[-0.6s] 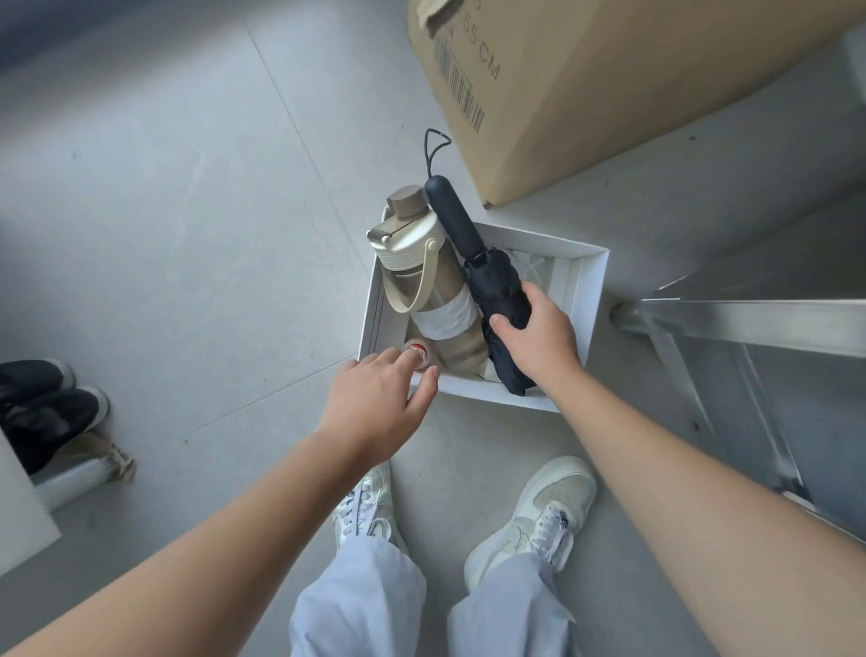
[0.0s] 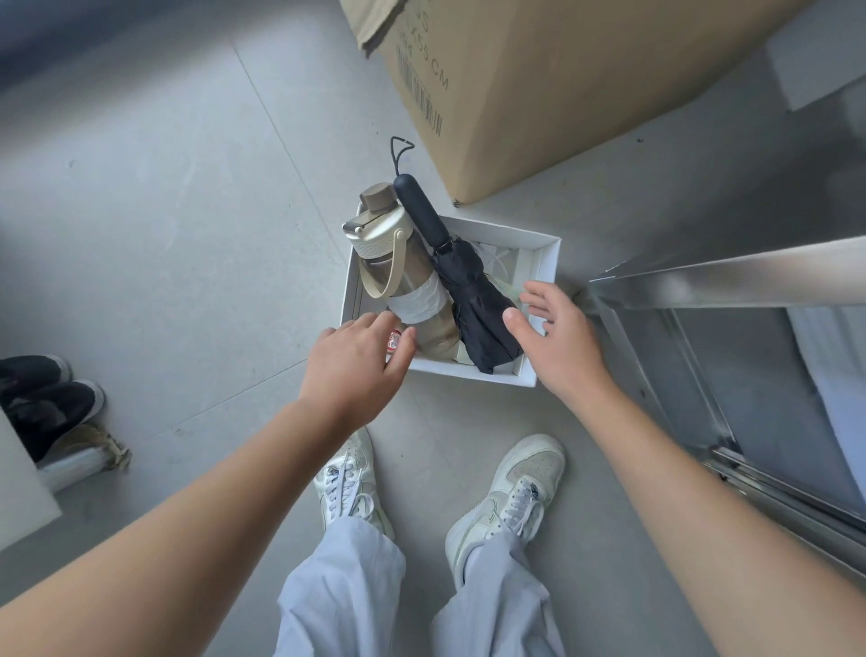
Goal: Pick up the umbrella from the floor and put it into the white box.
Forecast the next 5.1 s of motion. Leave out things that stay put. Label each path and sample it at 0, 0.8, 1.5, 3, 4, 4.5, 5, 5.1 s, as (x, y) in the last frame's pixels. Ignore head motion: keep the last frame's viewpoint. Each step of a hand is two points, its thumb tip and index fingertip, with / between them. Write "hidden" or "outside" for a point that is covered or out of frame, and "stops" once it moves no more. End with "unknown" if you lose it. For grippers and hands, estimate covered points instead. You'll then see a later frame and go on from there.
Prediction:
black folded umbrella: (464, 282) (464, 282) (464, 282) (426, 298) (321, 209) (335, 225) (360, 273) (361, 274)
white open box: (448, 299) (448, 299) (448, 299) (410, 315) (297, 248) (307, 275) (337, 309) (337, 313)
small bottle with red and white lid: (394, 345) (394, 345) (394, 345) (367, 366) (239, 347) (239, 379) (278, 398) (281, 399)
left hand: (409, 330)/(395, 340) (381, 290)/(372, 293) (346, 300)/(332, 289) (307, 328)/(304, 362) (91, 288)/(90, 289) (85, 315)/(72, 310) (160, 338)/(157, 341) (169, 342)/(168, 342)
right hand: (509, 311)/(522, 285) (533, 303)/(549, 275) (518, 315)/(549, 290) (510, 318)/(508, 344) (488, 244)/(499, 230) (514, 264)/(521, 250) (499, 300)/(509, 292) (498, 301)/(504, 290)

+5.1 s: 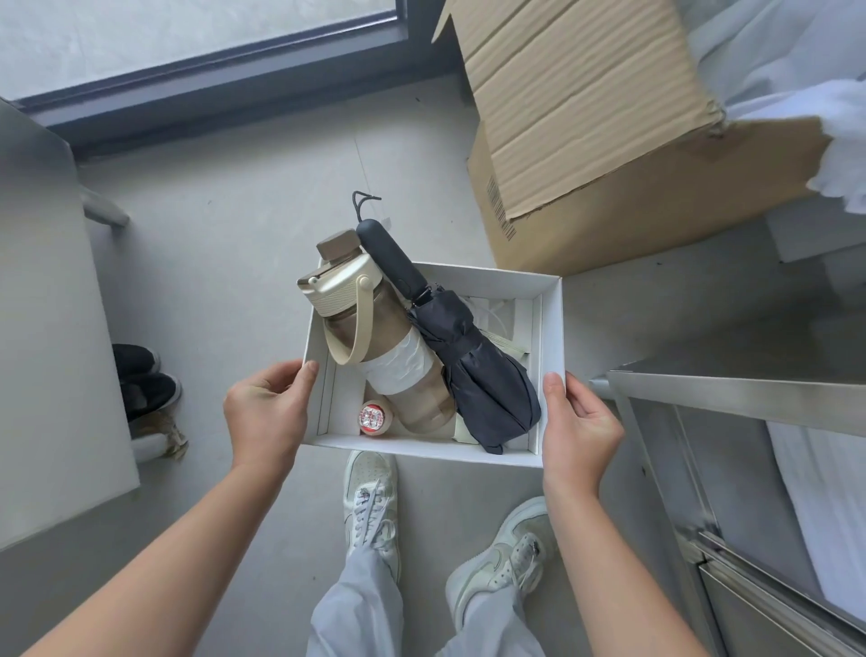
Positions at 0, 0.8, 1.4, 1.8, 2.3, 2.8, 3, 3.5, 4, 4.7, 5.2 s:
black folded umbrella: (456, 339) (364, 320) (164, 494) outside outside outside outside outside outside outside outside
white open box: (433, 363) (339, 372) (159, 556) outside outside outside outside outside outside outside outside
small bottle with red and white lid: (374, 419) (288, 495) outside outside outside outside outside outside outside outside outside
left hand: (313, 362)/(310, 362) (128, 460)/(116, 464) outside outside outside outside outside outside outside outside outside
right hand: (550, 376)/(554, 369) (531, 310)/(540, 297) (406, 416)/(427, 387) (181, 582)/(203, 566) outside outside outside outside outside outside outside

